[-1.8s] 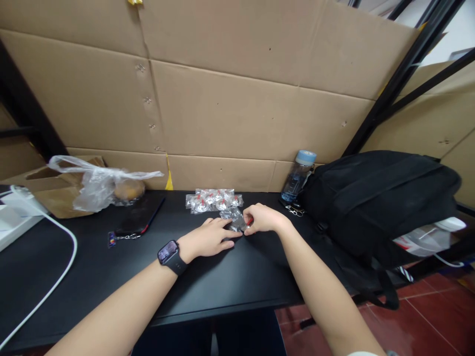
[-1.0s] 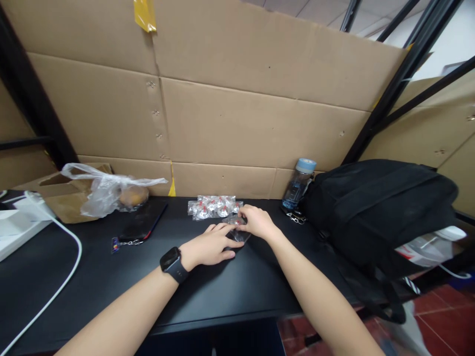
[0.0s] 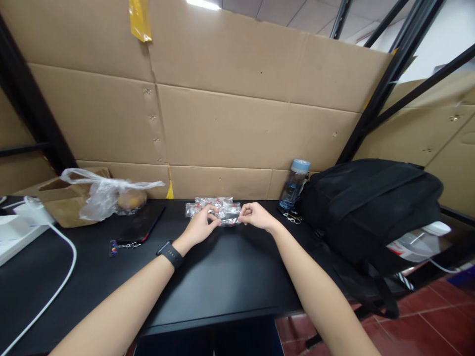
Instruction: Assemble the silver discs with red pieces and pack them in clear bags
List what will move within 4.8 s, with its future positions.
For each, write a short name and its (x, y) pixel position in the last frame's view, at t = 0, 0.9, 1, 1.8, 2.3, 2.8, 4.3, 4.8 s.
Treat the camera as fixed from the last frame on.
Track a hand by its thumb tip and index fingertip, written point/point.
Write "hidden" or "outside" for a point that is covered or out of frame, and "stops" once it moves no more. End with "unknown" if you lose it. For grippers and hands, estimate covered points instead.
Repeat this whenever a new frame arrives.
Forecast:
small clear bag: (229, 216) (229, 223) (230, 221) (229, 225) (234, 213) stops
left hand: (220, 221)/(218, 215) (225, 231)/(227, 224) (224, 227)/(225, 224) (221, 224)/(221, 227) (222, 234)/(227, 230) (199, 217)/(191, 202) (203, 219)/(190, 202) (206, 228)/(200, 200)
right hand: (238, 221)/(242, 218) (238, 225)/(234, 224) (237, 222)/(234, 223) (236, 226)/(235, 217) (242, 216)/(240, 208) (246, 229)/(249, 212) (246, 216)/(252, 198) (233, 226)/(233, 207)

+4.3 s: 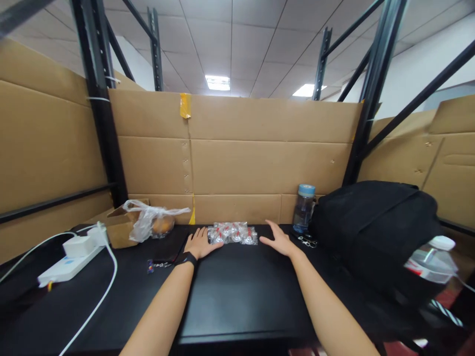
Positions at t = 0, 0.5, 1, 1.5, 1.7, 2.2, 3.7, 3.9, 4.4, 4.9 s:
small clear bag: (249, 238) (249, 238) (241, 240) (248, 253) (248, 252) (244, 235) (196, 230) stops
left hand: (221, 242)/(209, 227) (225, 250)/(218, 224) (232, 246)/(235, 237) (242, 257)/(242, 258) (243, 255)/(243, 258) (240, 247)/(245, 240) (210, 248)/(223, 236) (219, 247)/(226, 240) (222, 246)/(224, 244) (233, 251)/(236, 243)
right hand: (261, 238)/(265, 221) (249, 248)/(248, 230) (251, 243)/(248, 241) (249, 241)/(249, 243) (249, 239)/(247, 239) (249, 232)/(249, 226) (247, 238)/(248, 230) (246, 240)/(246, 233) (245, 264)/(241, 247) (246, 255)/(243, 240)

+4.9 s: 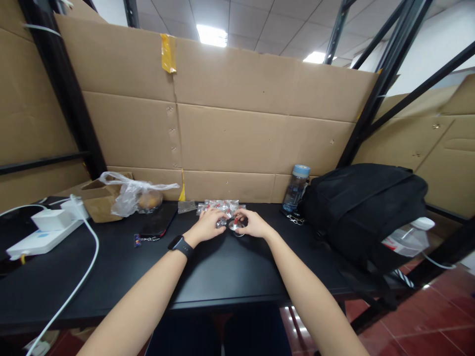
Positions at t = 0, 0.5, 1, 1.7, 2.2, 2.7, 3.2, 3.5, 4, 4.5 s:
small clear bag: hidden hidden hidden hidden hidden hidden hidden (217, 222) (223, 217) (234, 219)
silver disc: (235, 223) (231, 211) (233, 215) (252, 229) (253, 230) (254, 231) hidden hidden hidden hidden
silver disc: hidden (239, 230) (239, 230) (240, 230) (237, 221) (249, 219) (251, 228) stops
small red piece: hidden hidden (234, 216) (225, 245) stops
small red piece: hidden hidden hidden hidden (231, 221) (236, 235) (226, 241) stops
left hand: (223, 227)/(227, 220) (230, 214)/(230, 211) (230, 221)/(229, 221) (233, 230)/(241, 233) (231, 222)/(231, 225) (232, 234)/(233, 235) (225, 242)/(227, 240) (206, 230)/(220, 223) (213, 223)/(220, 221) (228, 210)/(231, 207)
right hand: (236, 232)/(234, 217) (232, 222)/(234, 208) (236, 223)/(235, 212) (253, 236)/(249, 224) (232, 234)/(230, 220) (247, 231)/(246, 221) (254, 235)/(249, 225) (249, 228)/(246, 219) (236, 227)/(232, 214) (235, 219)/(237, 205)

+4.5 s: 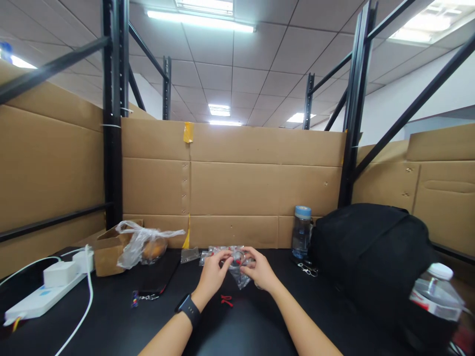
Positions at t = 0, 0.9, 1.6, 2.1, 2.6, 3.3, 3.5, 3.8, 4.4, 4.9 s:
small clear bag: (237, 269) (235, 257) (227, 252) (227, 244) (221, 248) (192, 248) (191, 246) (192, 253) stops
silver disc: hidden hidden (233, 262) (238, 262) (233, 264) (237, 265) (237, 263) (237, 263) (240, 271) (237, 264)
left hand: (232, 259)/(234, 255) (231, 252)/(234, 251) (217, 242)/(217, 238) (224, 261)/(237, 253) (223, 258)/(230, 253) (190, 242)/(190, 242) (189, 242)/(190, 241) (194, 254)/(191, 255) (232, 280)/(236, 280) (237, 267)/(239, 266)
right hand: (239, 269)/(240, 252) (231, 275)/(230, 264) (233, 268)/(234, 266) (237, 264)/(237, 262) (237, 266)/(237, 264) (240, 265)/(240, 264) (240, 264)/(241, 263) (241, 263)/(242, 262) (243, 275)/(241, 269) (240, 263)/(237, 258)

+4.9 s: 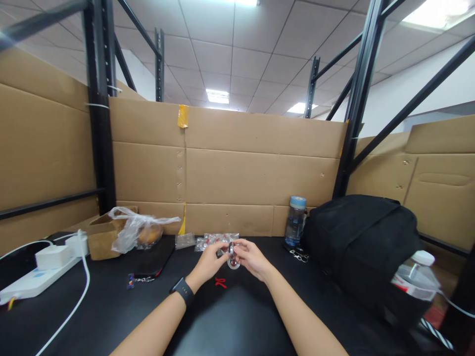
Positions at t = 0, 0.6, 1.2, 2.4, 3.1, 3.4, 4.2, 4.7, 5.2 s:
silver disc: (232, 250) (233, 250) (254, 266) hidden hidden hidden hidden hidden hidden
silver disc: (234, 262) (234, 262) (234, 262) (234, 261) (232, 249) (250, 258) hidden hidden hidden
small red piece: hidden (229, 250) (221, 279) hidden hidden (211, 270) hidden hidden hidden
small red piece: hidden hidden hidden hidden (229, 249) (219, 260) (210, 272) hidden hidden
left hand: (232, 253)/(234, 251) (230, 252)/(229, 257) (216, 279)/(220, 277) (232, 268)/(233, 268) (230, 252)/(232, 253) (218, 259)/(218, 262) (206, 275)/(209, 272) (214, 265)/(214, 267) (225, 264)/(231, 257)
right hand: (234, 249)/(232, 244) (231, 252)/(228, 245) (253, 271)/(251, 259) (236, 263)/(234, 264) (228, 259)/(228, 245) (247, 268)/(245, 254) (237, 268)/(233, 253) (233, 264)/(227, 253) (235, 259)/(232, 257)

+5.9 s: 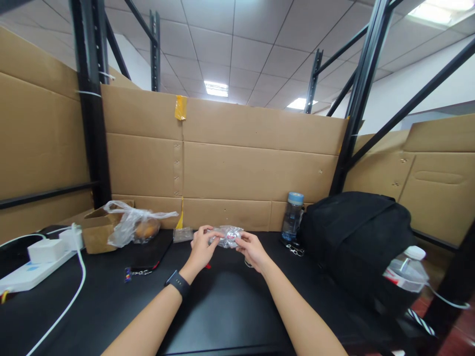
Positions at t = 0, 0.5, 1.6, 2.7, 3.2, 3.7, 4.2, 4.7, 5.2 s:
small clear bag: (229, 236) (225, 238) (226, 239) (227, 247) (229, 236) (207, 216) (186, 232) (182, 234) (182, 234)
silver disc: hidden hidden (226, 241) (228, 257) (231, 260) (231, 260) (233, 262) (236, 261) (234, 243)
left hand: (216, 238)/(222, 237) (223, 243)/(223, 242) (223, 243)/(220, 244) (225, 240)/(220, 233) (216, 236)/(218, 236) (203, 231)/(211, 227) (191, 231)/(189, 235) (220, 242)/(223, 240) (230, 248)/(231, 248)
right hand: (235, 239)/(234, 237) (234, 242)/(232, 240) (237, 239)/(238, 237) (234, 244)/(237, 228) (235, 242)/(235, 239) (233, 241)/(231, 235) (234, 275)/(225, 258) (237, 277)/(229, 255) (230, 256)/(227, 239)

